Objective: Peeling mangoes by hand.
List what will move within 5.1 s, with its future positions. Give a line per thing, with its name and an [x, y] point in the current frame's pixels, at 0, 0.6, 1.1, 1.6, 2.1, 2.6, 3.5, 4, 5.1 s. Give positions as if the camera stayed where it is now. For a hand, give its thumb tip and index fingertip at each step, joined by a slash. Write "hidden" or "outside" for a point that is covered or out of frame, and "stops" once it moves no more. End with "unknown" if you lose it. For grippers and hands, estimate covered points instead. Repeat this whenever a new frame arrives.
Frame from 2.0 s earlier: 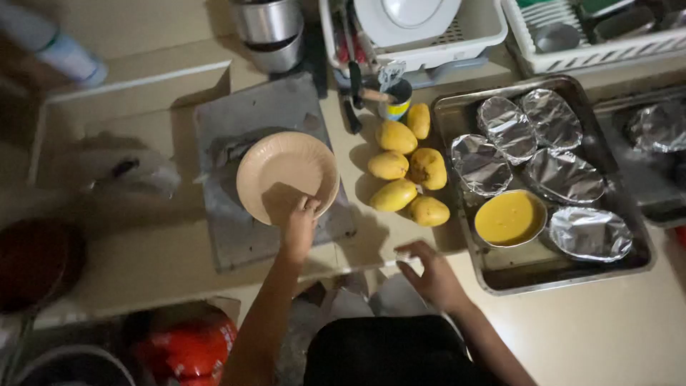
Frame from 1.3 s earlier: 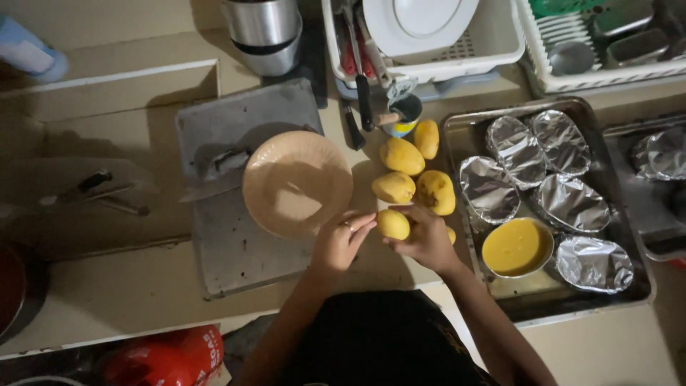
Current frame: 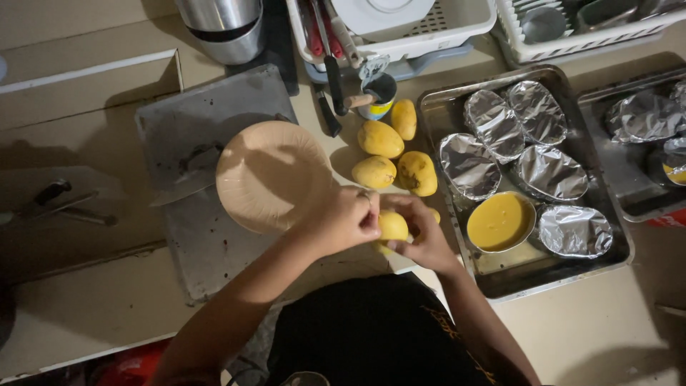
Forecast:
large yellow mango: [392, 226] [431, 219] [430, 211] [416, 216] [455, 192] [408, 215] [400, 197] [407, 194] [422, 182]
left hand: [377, 223]/[368, 218] [382, 223]/[376, 229] [382, 208]/[389, 185] [413, 207]/[412, 201] [399, 259]/[394, 254] [389, 192]/[393, 183] [379, 187]/[375, 183] [383, 180]/[384, 180] [402, 175]/[391, 195]
right hand: [383, 250]/[380, 206] [451, 214]/[409, 210] [466, 192]/[424, 183] [423, 221]/[405, 194] [478, 189]/[449, 174] [410, 220]/[409, 194] [388, 210]/[406, 182] [416, 194]/[409, 174] [420, 195]/[432, 165]

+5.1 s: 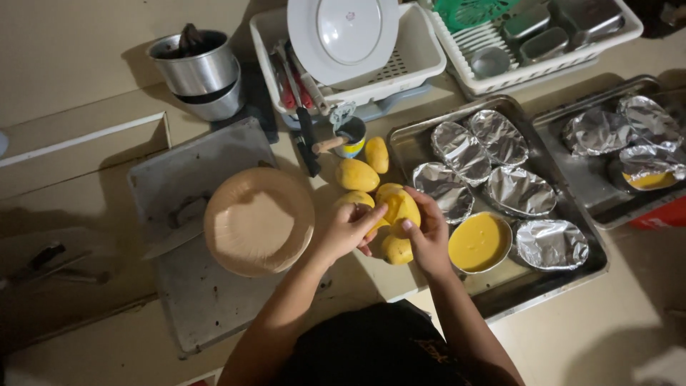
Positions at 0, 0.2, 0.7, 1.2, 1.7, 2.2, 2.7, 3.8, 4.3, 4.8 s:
large yellow mango: [400, 210] [393, 215] [401, 198] [461, 167] [396, 222] [386, 239] [384, 250] [410, 241] [399, 272] [396, 273]
strip of mango peel: hidden hidden [388, 241] [352, 276] [357, 272] stops
left hand: [381, 207]/[374, 227] [383, 220]/[382, 233] [380, 252]/[379, 267] [352, 276]/[343, 283] [362, 243]/[357, 237] [371, 222]/[372, 213] [361, 242]/[362, 235] [368, 261]/[354, 261] [387, 258]/[374, 258] [383, 268]/[369, 274]
right hand: [401, 222]/[407, 192] [393, 231]/[398, 201] [424, 188]/[397, 184] [498, 157]/[450, 147] [414, 214]/[407, 201] [389, 240]/[388, 218] [382, 254]/[380, 232] [422, 245]/[418, 221] [404, 279]/[392, 252] [401, 281]/[391, 256]

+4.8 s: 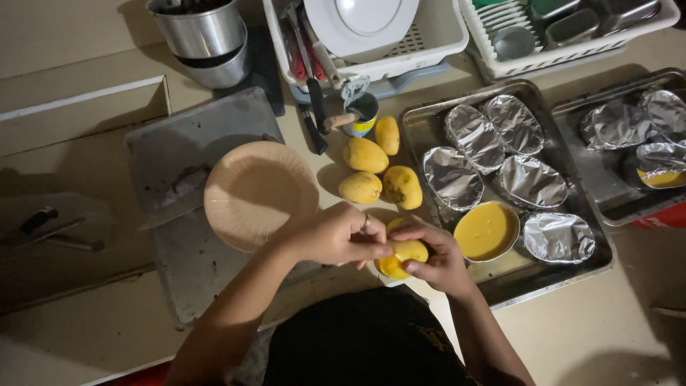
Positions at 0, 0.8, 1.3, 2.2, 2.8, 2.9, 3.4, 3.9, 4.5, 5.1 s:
large yellow mango: [401, 257] [415, 222] [414, 212] [401, 213] [423, 204] [432, 199] [491, 186] [416, 212] [395, 203] [379, 207]
strip of mango peel: hidden hidden hidden hidden [398, 201] [395, 203] [344, 234] hidden hidden hidden
left hand: [389, 251]/[373, 256] [388, 200]/[378, 206] [391, 202]/[390, 191] [382, 199]/[381, 193] [373, 204]/[375, 201] [368, 210]/[371, 207] [337, 235]/[342, 233] [410, 213]/[410, 172] [405, 235]/[393, 181] [395, 228]/[372, 185]
right hand: [404, 265]/[396, 240] [418, 229]/[421, 201] [402, 221]/[419, 195] [384, 232]/[402, 186] [430, 212]/[425, 183] [450, 203]/[435, 175] [544, 204]/[492, 166] [432, 231]/[421, 187] [401, 204]/[420, 181] [401, 198]/[403, 195]

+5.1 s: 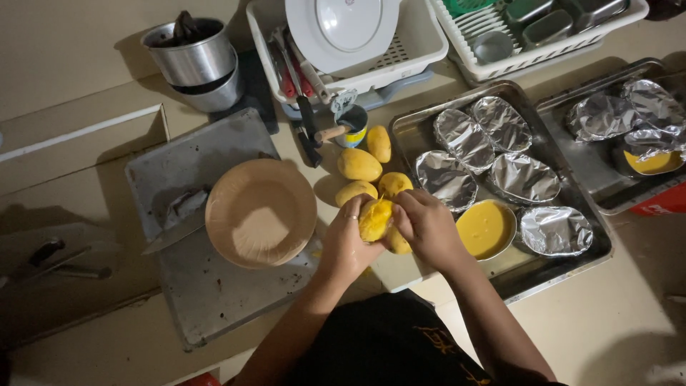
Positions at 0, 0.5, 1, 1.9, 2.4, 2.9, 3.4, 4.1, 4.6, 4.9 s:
large yellow mango: [376, 219] [379, 223] [376, 220] [364, 226] [327, 211] [348, 227] [353, 232] [348, 234] [348, 222] [346, 222]
left hand: [393, 238]/[368, 198] [396, 246]/[377, 201] [386, 250]/[372, 193] [337, 197]/[373, 196] [301, 204]/[311, 182] [361, 221]/[353, 204] [370, 229]/[359, 211] [356, 229]/[354, 212] [321, 205]/[343, 191] [312, 192]/[350, 190]
right hand: [396, 209]/[398, 206] [397, 208]/[403, 221] [403, 212]/[401, 191] [392, 223]/[385, 214] [376, 252]/[374, 248] [380, 217]/[381, 221] [377, 224]/[377, 224] [382, 229]/[386, 239] [373, 251]/[372, 212] [370, 239]/[372, 222]

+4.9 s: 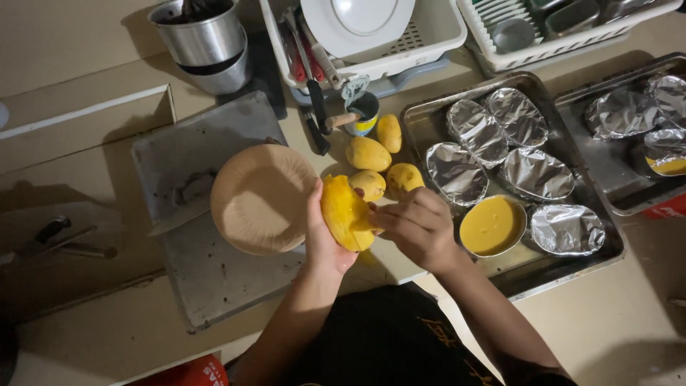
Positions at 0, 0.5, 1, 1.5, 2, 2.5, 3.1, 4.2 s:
large yellow mango: [347, 213] [308, 197] [334, 198] [393, 218] [399, 224] [412, 226] [417, 208] [500, 196]
strip of mango peel: [372, 231] [365, 237] [367, 259] stops
left hand: [313, 183]/[352, 182] [269, 178]/[307, 174] [302, 184]/[323, 169] [373, 204]/[378, 195] [375, 218]/[375, 209] [390, 210]/[386, 204] [375, 204]/[376, 203] [332, 224]/[330, 222]
right hand: [372, 231]/[374, 214] [401, 247]/[395, 246] [372, 265]/[383, 225] [365, 242]/[400, 197] [380, 231]/[411, 198] [385, 229]/[423, 206] [400, 227]/[423, 192] [513, 193]/[503, 175]

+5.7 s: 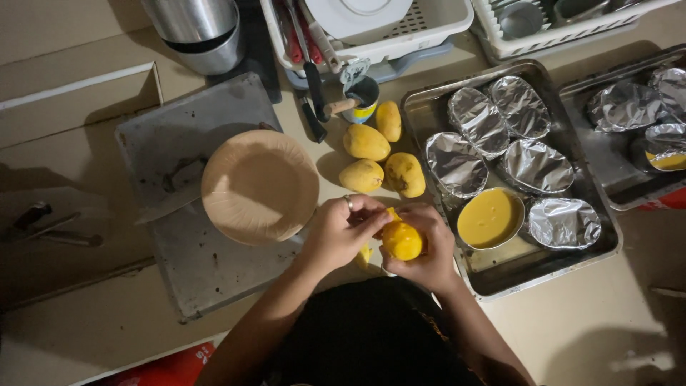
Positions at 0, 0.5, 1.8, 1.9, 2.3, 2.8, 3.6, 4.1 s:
large yellow mango: [402, 238] [419, 227] [513, 192] [490, 194] [420, 225] [416, 232] [416, 236] [432, 198]
left hand: [388, 217]/[387, 215] [388, 216]/[394, 215] [357, 223]/[353, 224] [380, 229]/[372, 219] [399, 231]/[393, 210] [390, 231]/[383, 216] [387, 223]/[383, 220] [379, 207]/[380, 204]
right hand: [382, 251]/[406, 216] [402, 241]/[421, 205] [557, 196]/[524, 172] [533, 197]/[500, 167] [412, 237]/[408, 200] [400, 249]/[399, 208] [395, 253]/[402, 215] [446, 197]/[450, 163]

